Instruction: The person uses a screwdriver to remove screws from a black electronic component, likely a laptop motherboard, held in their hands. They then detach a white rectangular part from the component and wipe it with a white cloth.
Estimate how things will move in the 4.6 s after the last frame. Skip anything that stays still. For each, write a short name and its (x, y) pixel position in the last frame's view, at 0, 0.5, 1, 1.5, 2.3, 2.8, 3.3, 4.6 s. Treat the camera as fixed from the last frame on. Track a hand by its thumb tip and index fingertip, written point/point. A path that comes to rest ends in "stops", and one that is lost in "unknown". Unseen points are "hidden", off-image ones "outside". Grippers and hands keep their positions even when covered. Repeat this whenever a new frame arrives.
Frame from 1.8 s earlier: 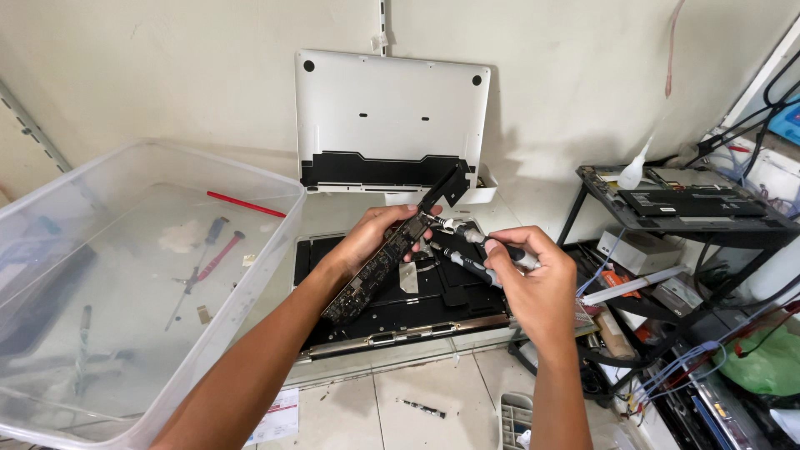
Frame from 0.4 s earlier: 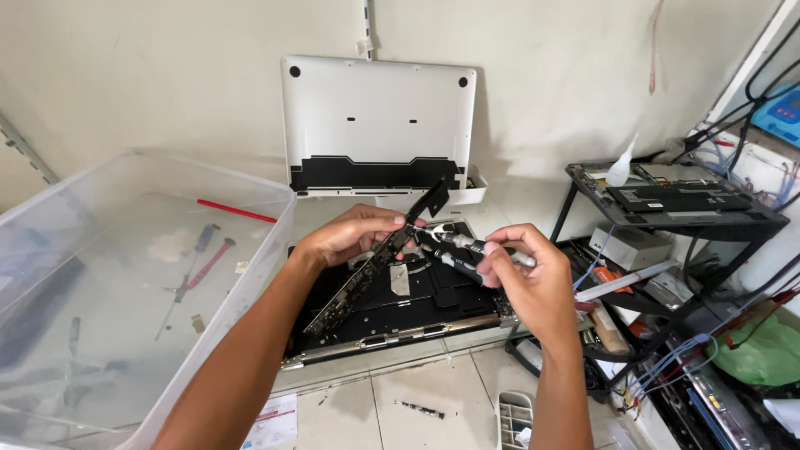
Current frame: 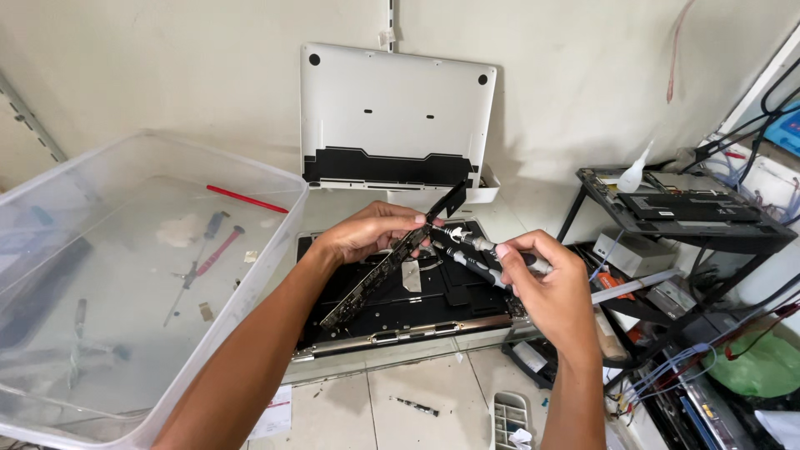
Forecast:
left hand: (425, 221)/(439, 221) (423, 219)/(436, 219) (422, 215)/(434, 215) (423, 216)/(436, 214) (426, 213)/(439, 211) (421, 211)/(433, 210) (420, 210)/(431, 209) (421, 201)/(427, 216)
right hand: (504, 249)/(500, 254) (500, 257)/(499, 249) (497, 254)/(503, 228) (495, 252)/(509, 230) (510, 253)/(501, 236) (501, 252)/(517, 222) (514, 247)/(505, 240) (496, 260)/(493, 247)

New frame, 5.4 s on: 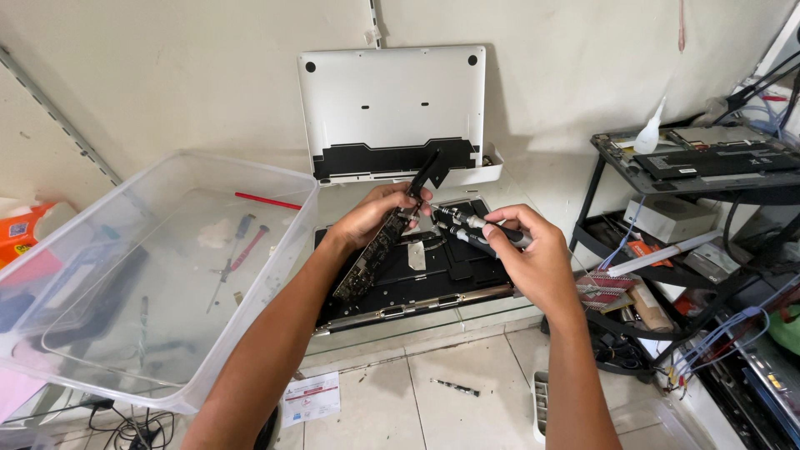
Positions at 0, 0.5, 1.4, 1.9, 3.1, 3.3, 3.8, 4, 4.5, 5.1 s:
black and grey precision screwdriver: (478, 224) (475, 227) (476, 205) (420, 194) (436, 239) (453, 219) (456, 229) (450, 232) stops
left hand: (415, 201)/(427, 198) (421, 205)/(427, 198) (418, 204)/(423, 196) (424, 211)/(430, 199) (420, 187)/(434, 207) stops
right hand: (490, 228)/(485, 219) (484, 230)/(478, 219) (480, 212)/(467, 199) (417, 217)/(416, 207) (438, 253)/(434, 241) (447, 231)/(444, 215) (467, 230)/(463, 220) (456, 234)/(453, 225) stops

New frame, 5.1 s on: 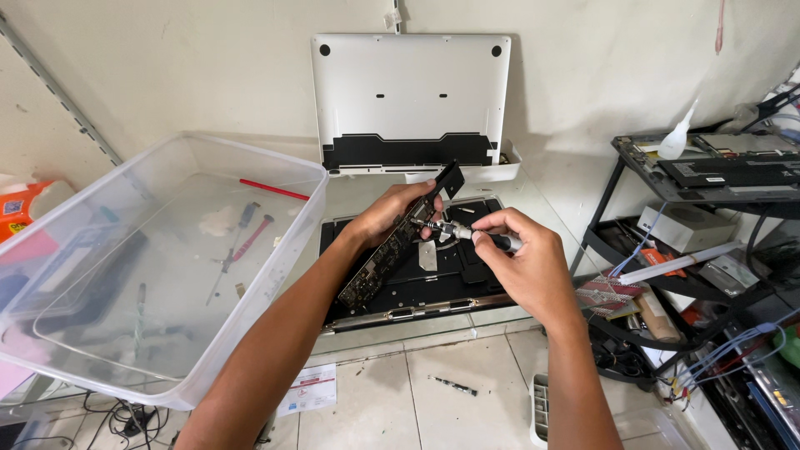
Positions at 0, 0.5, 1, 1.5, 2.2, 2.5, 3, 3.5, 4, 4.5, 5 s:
right hand: (479, 235)/(475, 227) (479, 241)/(473, 230) (481, 237)/(481, 254) (472, 241)/(474, 248) (474, 251)/(478, 215) (477, 243)/(474, 221) (468, 247)/(478, 262) (468, 246)/(472, 251) (466, 250)/(471, 252) stops

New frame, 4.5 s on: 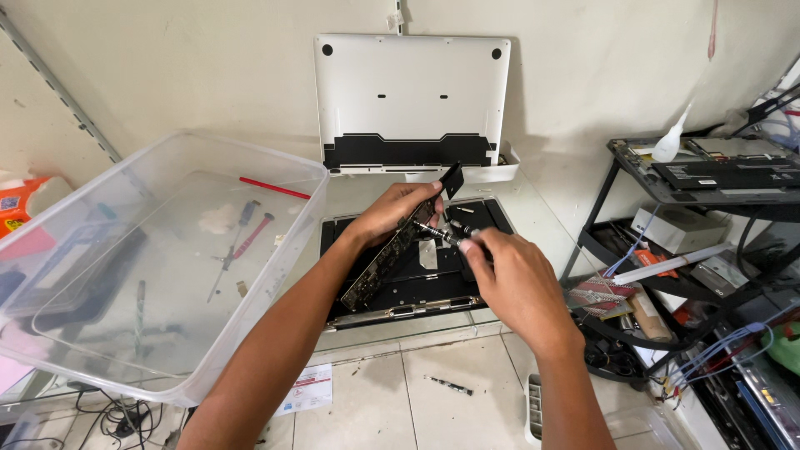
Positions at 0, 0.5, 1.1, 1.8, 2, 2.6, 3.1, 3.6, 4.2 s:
black and grey precision screwdriver: (466, 243) (467, 243) (476, 238) (491, 239) (490, 237) (490, 236) (509, 231) (522, 229) (541, 231)
left hand: (442, 180)/(440, 208) (441, 184)/(444, 207) (442, 183)/(447, 197) (424, 181)/(439, 181) (433, 201)/(447, 198) (444, 214)/(444, 210) (443, 235)/(441, 230) (442, 240)/(442, 229) (428, 202)/(447, 200)
right hand: (467, 250)/(468, 252) (470, 251)/(469, 249) (484, 251)/(486, 239) (498, 248)/(500, 239) (495, 245)/(498, 236) (494, 246)/(496, 236) (516, 243)/(519, 234) (526, 242)/(527, 232) (547, 237)/(546, 232)

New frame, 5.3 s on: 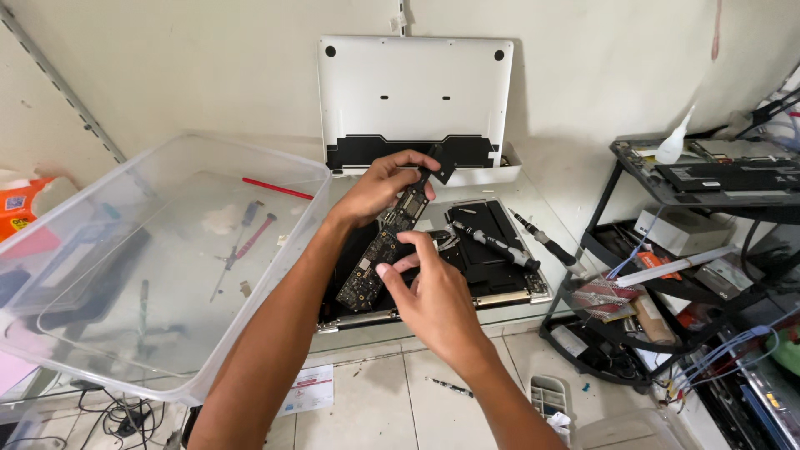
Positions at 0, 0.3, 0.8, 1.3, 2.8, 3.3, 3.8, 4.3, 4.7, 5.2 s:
black laptop logic board: (396, 228) (397, 228) (401, 218) (435, 198) (457, 200) (464, 203) (464, 203) (462, 206) stops
left hand: (417, 173)/(438, 164) (417, 170)/(437, 157) (430, 161)/(422, 113) (416, 150)/(397, 103) (428, 150)/(433, 159) (426, 151)/(441, 151) (430, 156)/(447, 152) (430, 157)/(453, 154) (425, 156)/(450, 156) (423, 155)/(447, 155)
right hand: (384, 269)/(400, 239) (375, 269)/(400, 236) (382, 259)/(403, 230) (457, 243)/(449, 214) (481, 226)/(456, 224) (490, 222)/(455, 234) (490, 222)/(465, 228) (486, 223)/(463, 223) stops

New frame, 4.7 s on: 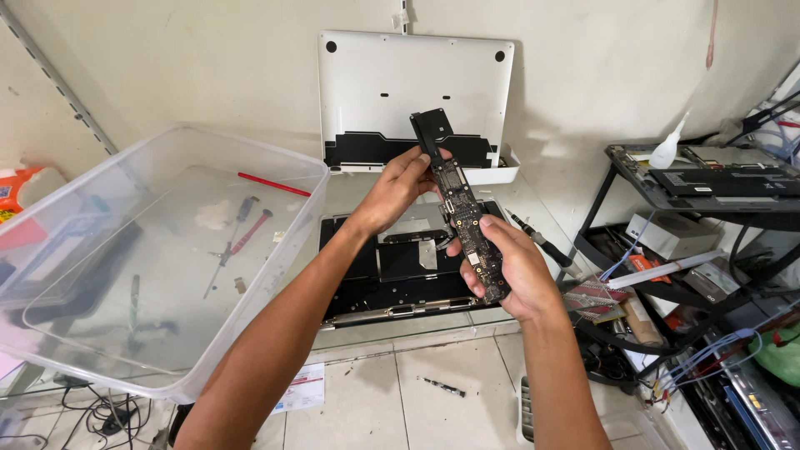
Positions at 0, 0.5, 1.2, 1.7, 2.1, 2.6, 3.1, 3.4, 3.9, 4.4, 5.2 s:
black laptop logic board: (459, 205) (457, 205) (455, 200) (458, 201) (462, 201) (460, 199) (465, 193) (468, 184) (501, 192) (501, 194) (507, 194)
left hand: (425, 154)/(449, 154) (422, 153)/(446, 154) (431, 146)/(445, 152) (442, 160)/(447, 145) (436, 163)/(449, 142) (443, 168)/(457, 147) (459, 181)/(475, 162) (469, 172)/(486, 153) (493, 217)/(512, 168) (487, 218)/(502, 169) (493, 218)/(498, 179)
right hand: (482, 222)/(458, 223) (479, 223)/(456, 225) (471, 223)/(457, 224) (476, 219)/(440, 226) (480, 218)/(443, 222) (471, 220)/(444, 227) (473, 215)/(446, 220) (486, 216)/(465, 232) (514, 205)/(507, 184) (532, 205)/(520, 196) (500, 216)/(509, 182)

